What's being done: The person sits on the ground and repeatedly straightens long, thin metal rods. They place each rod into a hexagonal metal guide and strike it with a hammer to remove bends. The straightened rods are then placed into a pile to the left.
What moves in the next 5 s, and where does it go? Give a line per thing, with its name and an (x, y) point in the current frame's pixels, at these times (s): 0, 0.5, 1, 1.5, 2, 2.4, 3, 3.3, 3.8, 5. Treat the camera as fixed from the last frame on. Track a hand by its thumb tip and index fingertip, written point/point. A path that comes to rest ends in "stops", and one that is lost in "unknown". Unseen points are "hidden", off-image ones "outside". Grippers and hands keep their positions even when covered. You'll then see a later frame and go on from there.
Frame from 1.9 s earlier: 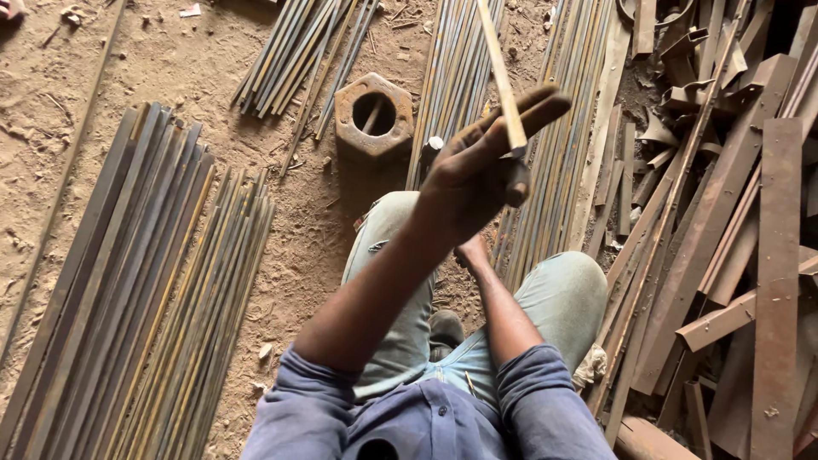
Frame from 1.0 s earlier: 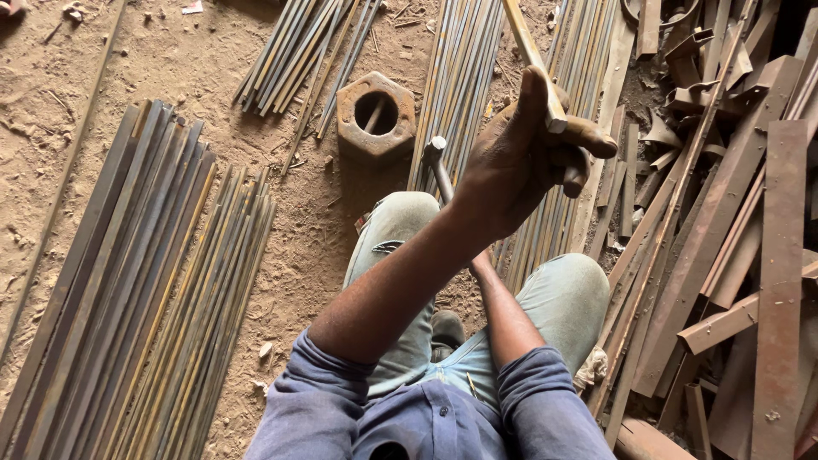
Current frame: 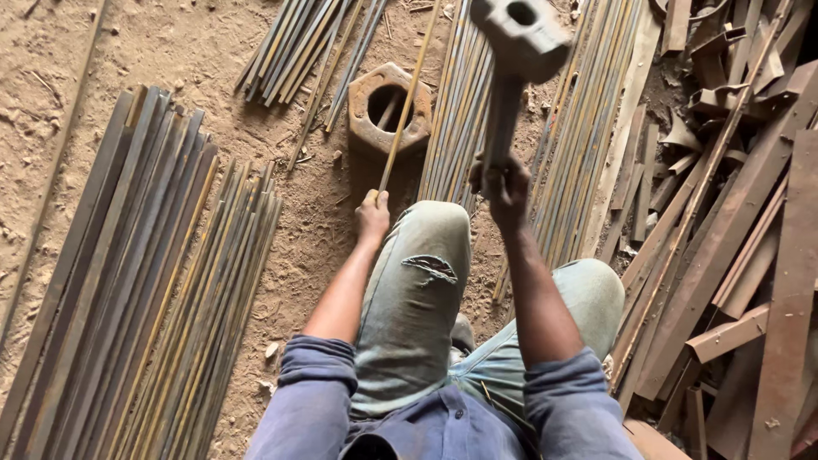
metal hammer: (507, 89) (453, 151) (437, 135) (437, 140) (433, 126) (444, 155) (454, 147) (516, 99) (453, 121) (421, 126)
long thin metal rod: (409, 96) (407, 91) (474, 80) (562, 68) (545, 68) (395, 88) (406, 87) (402, 107) (398, 124) (553, 192)
left hand: (384, 191)/(381, 199) (380, 192)/(379, 203) (460, 181)/(471, 200) (552, 98)/(580, 126) (523, 100)/(568, 125) (371, 192)/(376, 208) (372, 187)/(367, 183) (359, 210)/(359, 209) (344, 255)/(347, 254) (503, 64)/(531, 78)
right hand: (491, 167)/(482, 168) (468, 198)/(473, 205) (468, 210)/(469, 207) (466, 210)/(471, 210) (468, 212)/(473, 216) (459, 210)/(466, 211) (468, 202)/(464, 220) (508, 175)/(495, 191) (459, 174)/(459, 189) (452, 204)/(453, 207)

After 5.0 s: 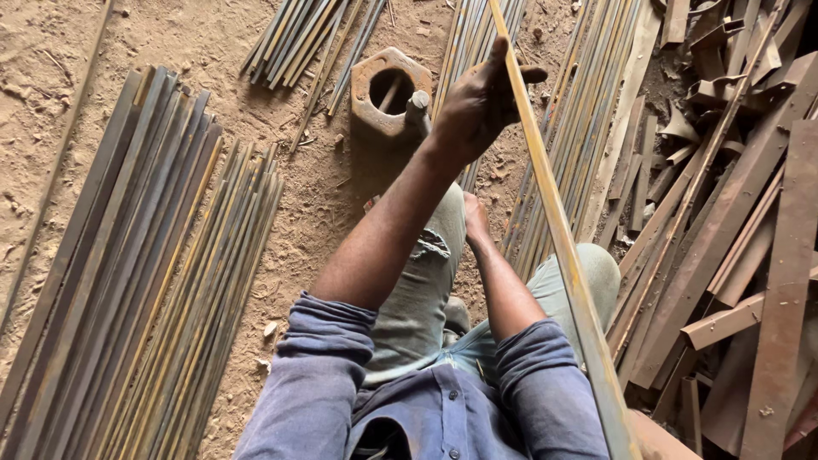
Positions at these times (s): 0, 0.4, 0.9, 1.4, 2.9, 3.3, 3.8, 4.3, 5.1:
metal hammer: (419, 118) (418, 119) (446, 141) (489, 115) (437, 148) (434, 149) (434, 163) (428, 145) (463, 118)
long thin metal rod: (542, 172) (542, 175) (406, 168) (395, 130) (373, 127) (387, 103) (534, 100) (538, 93) (360, 163)
left hand: (492, 46)/(520, 61) (490, 49)/(518, 58) (415, 140)/(414, 159) (329, 269)/(330, 280) (325, 259)/(319, 260) (359, 206)/(366, 209) (526, 173)/(575, 173) (519, 159)/(559, 174) (281, 357)/(287, 373)
right hand: (449, 195)/(450, 198) (448, 196)/(452, 200) (457, 192)/(459, 203) (496, 177)/(486, 194) (453, 199)/(458, 202) (452, 201)/(460, 198) (506, 175)/(537, 179) (451, 189)/(460, 185) (478, 174)/(473, 194)

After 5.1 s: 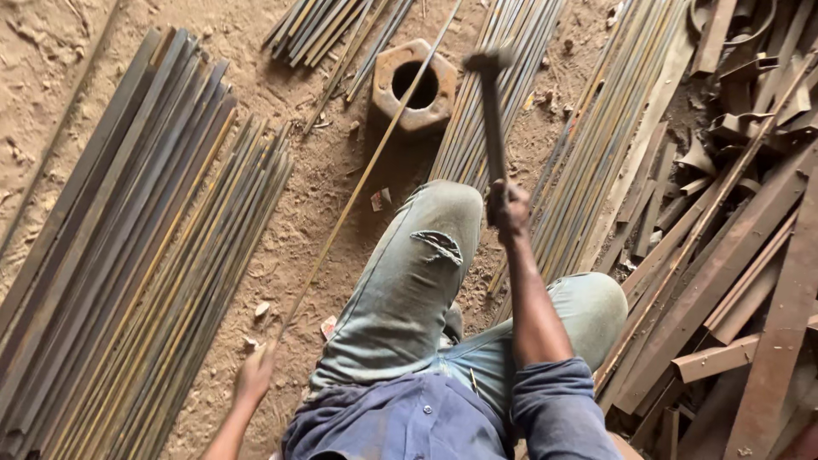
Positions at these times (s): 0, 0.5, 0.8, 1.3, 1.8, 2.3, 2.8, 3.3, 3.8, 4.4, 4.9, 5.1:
metal hammer: (492, 121) (460, 111) (447, 144) (449, 145) (449, 140) (450, 140) (466, 143) (535, 93) (468, 135) stops
long thin metal rod: (377, 153) (357, 189) (371, 162) (441, 128) (587, 104) (602, 90) (453, 116) (424, 107) (421, 115) (407, 114) (262, 205) (231, 248)
left hand: (276, 341)/(280, 357) (240, 407)/(238, 419) (280, 330)/(275, 362) (406, 229)/(418, 217) (575, 161)/(620, 179) (602, 121)/(645, 169) (432, 174)/(444, 189) (381, 207)/(382, 226) (366, 234)/(365, 250) (360, 220)/(355, 218) (214, 310)/(209, 314) (182, 350)/(164, 340)
right hand: (500, 181)/(491, 200) (455, 174)/(459, 175) (467, 198)/(469, 202) (460, 203)/(463, 206) (455, 206)/(461, 207) (450, 205)/(458, 205) (464, 206)/(469, 204) (493, 155)/(502, 162) (476, 191)/(479, 190) (478, 193)/(485, 193) (485, 190)/(493, 187) (485, 191)/(491, 187)

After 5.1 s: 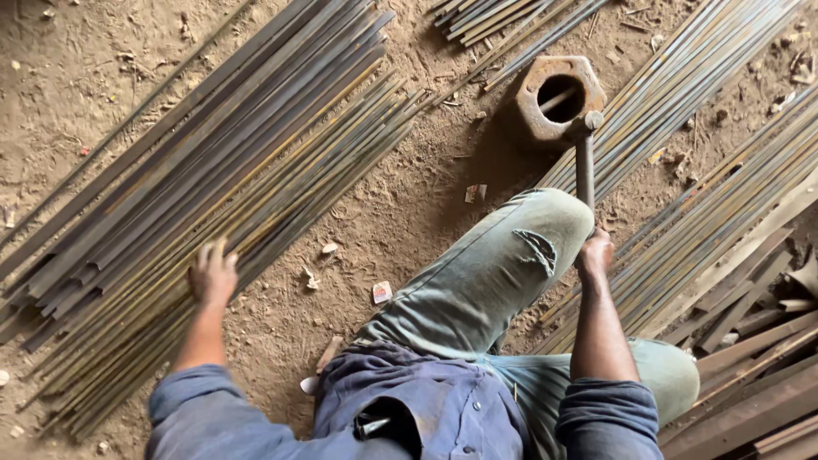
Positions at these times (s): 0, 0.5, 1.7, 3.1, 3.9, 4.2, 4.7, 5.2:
metal hammer: (585, 166) (599, 185) (606, 244) (606, 244) (581, 250) (586, 254) (605, 221) (717, 157)
long thin metal rod: hidden hidden hidden (684, 160) outside outside (588, 96) (585, 106)
left hand: (244, 251)/(233, 235) (334, 179)/(313, 158) (595, 234)/(594, 215) (615, 256)/(601, 260) outside outside (510, 155)/(502, 168) (508, 176)/(503, 187)
right hand: (578, 228)/(583, 227) (580, 248)/(580, 254) (558, 291)/(569, 299) (626, 230)/(607, 225) (531, 266)/(551, 255) (556, 263)/(578, 263) (589, 249)/(566, 257) (635, 197)/(642, 183)

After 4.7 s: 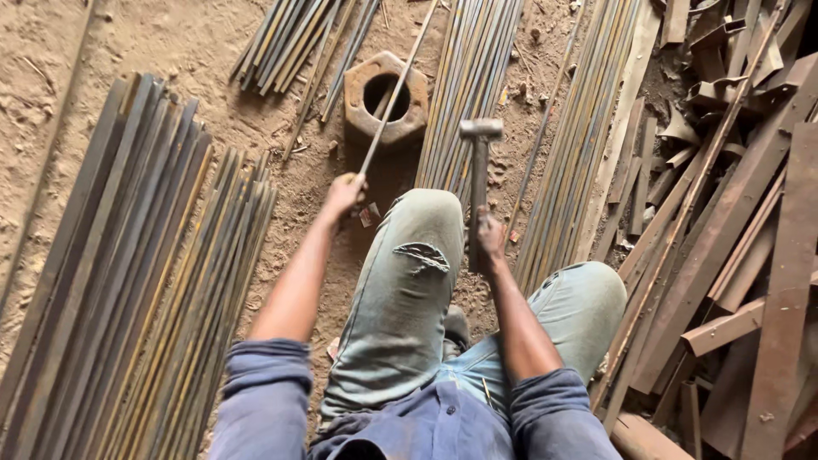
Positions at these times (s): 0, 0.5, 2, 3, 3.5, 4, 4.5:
metal hammer: (479, 179) (502, 92) (433, 149) (427, 155) (435, 158) (437, 155) (492, 84)
long thin metal rod: (399, 87) (410, 92) (469, 131) (566, 107) (403, 119) (405, 97) (413, 107)
left hand: (369, 169)/(370, 184) (386, 183)/(388, 194) (453, 203)/(478, 214) (554, 118)/(581, 165) (390, 166)/(393, 179) (355, 211)/(357, 227) (370, 195)/(372, 194)
right hand: (482, 209)/(470, 225) (470, 155)/(470, 140) (448, 191)/(445, 189) (451, 200)/(447, 193) (445, 201)/(442, 193) (454, 194)/(443, 201) (488, 146)/(480, 144)

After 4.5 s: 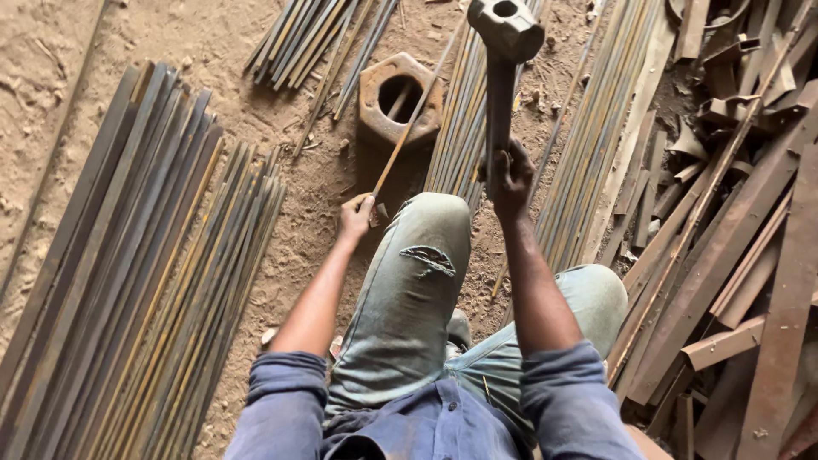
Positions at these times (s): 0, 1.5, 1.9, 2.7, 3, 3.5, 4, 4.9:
metal hammer: (501, 89) (443, 148) (451, 149) (447, 154) (449, 148) (429, 124) (434, 148) (438, 148)
long thin metal rod: (418, 109) (289, 201) (129, 69) (235, 90) (458, 72) (575, 106) (589, 100) (397, 100)
left hand: (371, 195)/(373, 193) (309, 198)/(316, 206) outside (342, 8)/(328, 9) (459, 118)/(459, 98) (555, 138)/(601, 129) (570, 99)/(600, 131) (353, 220)/(352, 236)
right hand: (494, 152)/(486, 149) (452, 180)/(451, 186) (462, 180)/(466, 185) (461, 183)/(461, 189) (459, 180)/(460, 186) (451, 186)/(453, 177) (452, 186)/(447, 175) (453, 186)/(449, 194)

